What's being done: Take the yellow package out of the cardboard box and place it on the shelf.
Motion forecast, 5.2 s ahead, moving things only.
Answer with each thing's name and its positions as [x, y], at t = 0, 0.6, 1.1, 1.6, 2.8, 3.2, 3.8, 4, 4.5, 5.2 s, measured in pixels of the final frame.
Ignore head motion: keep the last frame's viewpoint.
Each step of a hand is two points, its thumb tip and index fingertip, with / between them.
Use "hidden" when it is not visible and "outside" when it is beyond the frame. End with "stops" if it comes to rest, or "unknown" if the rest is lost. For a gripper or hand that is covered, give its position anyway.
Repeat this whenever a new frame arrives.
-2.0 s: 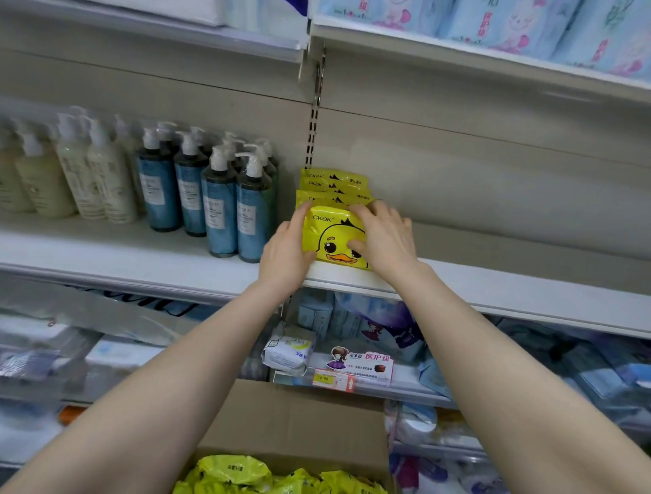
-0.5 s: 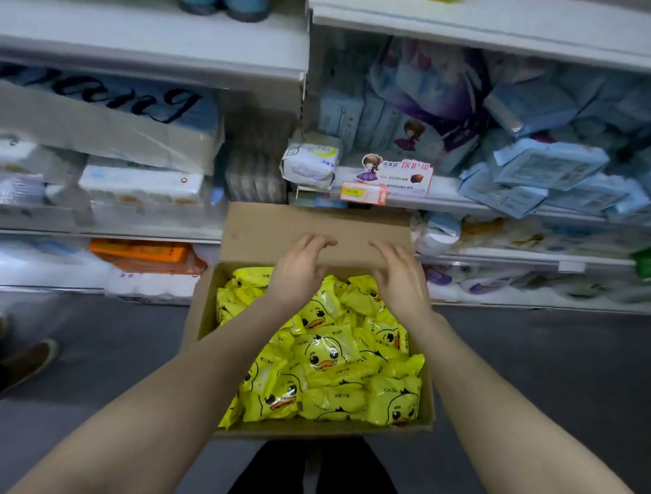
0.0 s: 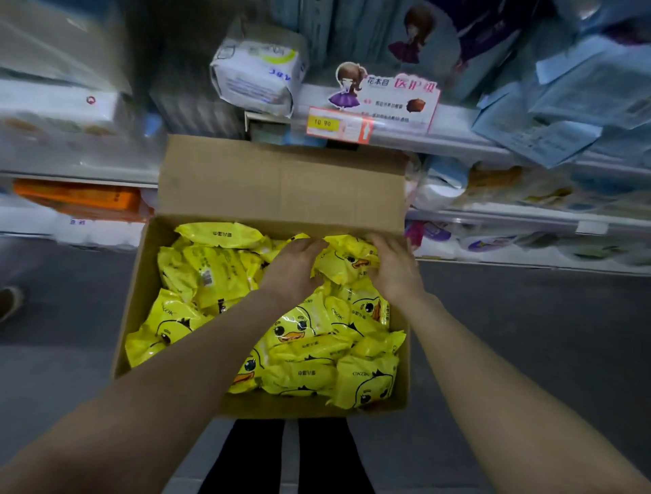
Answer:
yellow duck wipes pack: hidden [297, 246] [304, 246] [309, 249] [442, 244] outside hidden hidden hidden hidden
yellow duck wipes pack: [346, 259] [335, 268] [347, 284] [367, 289] [590, 207] outside hidden outside outside outside
left hand: [321, 279]/[324, 240] [299, 302]/[309, 247] [313, 280]/[316, 261] [323, 277]/[325, 251] [420, 237]/[411, 191] outside unknown
right hand: [369, 271]/[366, 237] [353, 283]/[355, 248] [362, 323]/[356, 262] [372, 312]/[377, 273] [627, 222]/[639, 171] outside unknown

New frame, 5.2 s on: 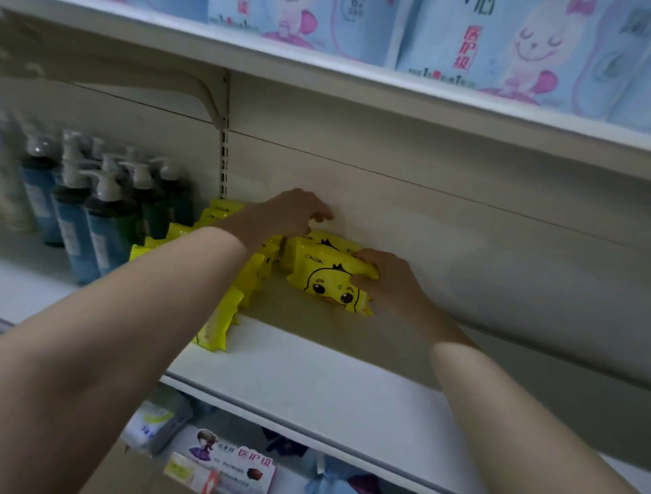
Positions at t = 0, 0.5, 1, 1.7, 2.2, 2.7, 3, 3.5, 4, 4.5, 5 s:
yellow duck wipes pack: [332, 278] [314, 270] [320, 265] stops
left hand: [305, 229]/[331, 210] [300, 225]/[324, 215] [309, 290]/[333, 267] outside outside outside outside outside outside outside outside
right hand: [354, 278]/[350, 255] [328, 275]/[342, 235] [352, 328]/[364, 279] outside outside outside outside outside outside outside outside

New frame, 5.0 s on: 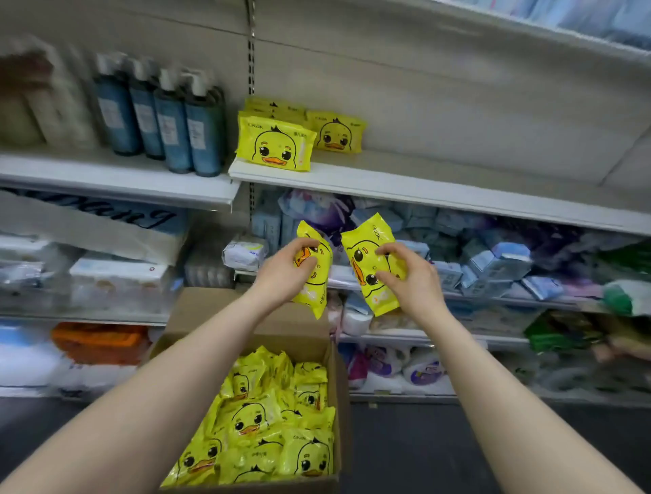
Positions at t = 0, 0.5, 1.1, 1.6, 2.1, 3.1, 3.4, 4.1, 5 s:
yellow duck wipes pack: [312, 269] [364, 202] [339, 153] [331, 150] [338, 150] [350, 140] [335, 146] [338, 144] hidden
yellow duck wipes pack: [373, 263] [421, 197] [387, 148] [349, 135] [355, 128] [340, 108] [340, 108] [340, 108] hidden
left hand: [314, 257]/[320, 243] [361, 196]/[368, 176] [337, 150]/[343, 131] [329, 147]/[336, 132] [335, 151]/[342, 131] [317, 166]/[328, 154] [300, 168]/[314, 161] [297, 172]/[313, 166] [262, 326]/[273, 311]
right hand: [375, 276]/[374, 255] [417, 207]/[414, 188] [388, 160]/[382, 143] [348, 141]/[335, 133] [364, 140]/[353, 126] [365, 138]/[355, 112] [350, 138]/[333, 126] [351, 165]/[340, 142] [297, 329]/[285, 308]

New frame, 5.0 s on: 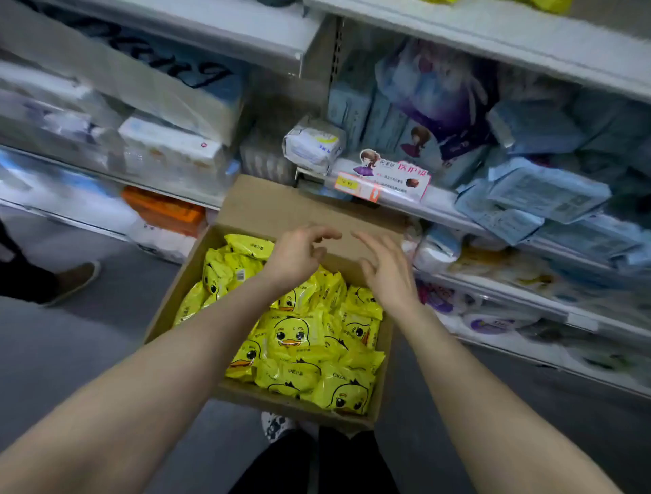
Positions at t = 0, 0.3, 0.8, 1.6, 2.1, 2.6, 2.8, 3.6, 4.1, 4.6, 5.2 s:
yellow duck wipes pack: [292, 334] [292, 334] [292, 334] [289, 338] [286, 327] [287, 327] [285, 326] [291, 324] [297, 327] [296, 328] [301, 279]
yellow duck wipes pack: hidden hidden hidden [335, 319] [344, 322] [345, 334] [353, 342] [364, 339] [348, 342] [342, 341] [379, 268]
left hand: [320, 252]/[338, 236] [320, 311]/[330, 295] [332, 380]/[332, 360] [277, 350]/[289, 318] [289, 338]/[275, 312] [276, 343]/[282, 307] [278, 340]/[280, 305] [285, 333]/[286, 296] [283, 333]/[292, 294] [289, 340]/[299, 309] [296, 289]/[300, 251]
right hand: [365, 265]/[354, 233] [361, 330]/[340, 318] [352, 353]/[346, 346] [357, 319]/[338, 295] [347, 307]/[360, 288] [342, 339]/[321, 305] [336, 330]/[331, 300] [359, 311]/[350, 298] [358, 345]/[354, 319] [352, 356]/[347, 308] [381, 280]/[381, 256]

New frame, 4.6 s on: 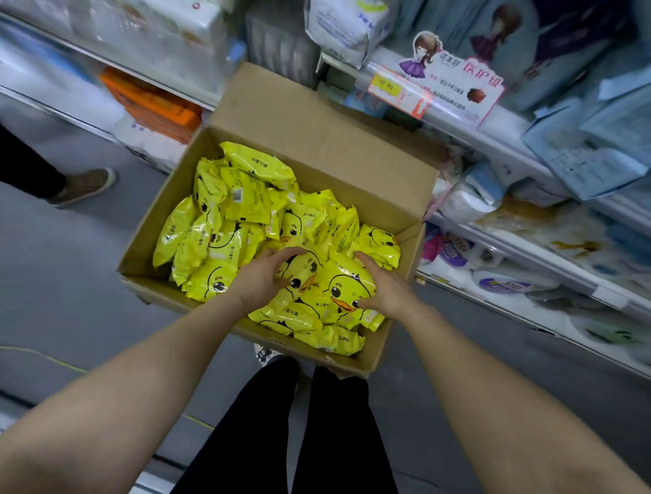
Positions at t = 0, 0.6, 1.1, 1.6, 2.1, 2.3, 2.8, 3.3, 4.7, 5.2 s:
yellow duck wipes pack: [296, 269] [315, 200] [433, 33] outside outside outside outside outside outside outside
yellow duck wipes pack: [346, 287] [413, 210] outside hidden outside outside outside outside outside hidden
left hand: [287, 279]/[302, 247] [302, 222]/[312, 171] [415, 73]/outside unknown
right hand: [356, 305]/[357, 252] [414, 224]/[421, 192] outside unknown

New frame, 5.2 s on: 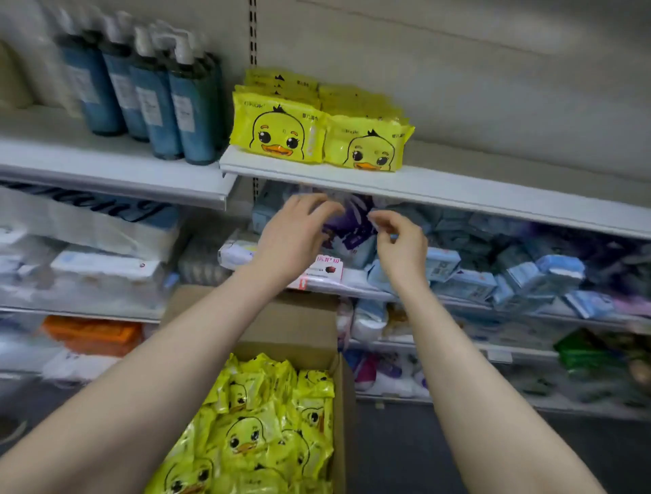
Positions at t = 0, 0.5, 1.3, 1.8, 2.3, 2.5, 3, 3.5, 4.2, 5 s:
yellow duck wipes pack: hidden hidden hidden hidden [218, 403] [233, 404] [224, 411] [237, 396] [325, 305] [461, 202]
yellow duck wipes pack: [244, 392] [244, 392] [232, 385] [225, 384] [260, 395] [277, 412] [270, 421] [287, 388] [391, 309] [557, 200]
left hand: [314, 237]/[336, 210] [245, 341]/[257, 310] [175, 403]/[184, 368] [160, 404]/[173, 380] [228, 385]/[226, 382] [233, 405]/[237, 384] [212, 421]/[213, 392] [228, 407]/[226, 364] [314, 315]/[322, 273] [452, 211]/[461, 165]
right hand: [387, 235]/[371, 216] [293, 345]/[280, 325] [232, 387]/[225, 361] [236, 384]/[224, 370] [292, 392]/[275, 377] [304, 413]/[294, 390] [282, 427]/[287, 396] [293, 402]/[299, 368] [394, 313]/[394, 287] [540, 205]/[541, 176]

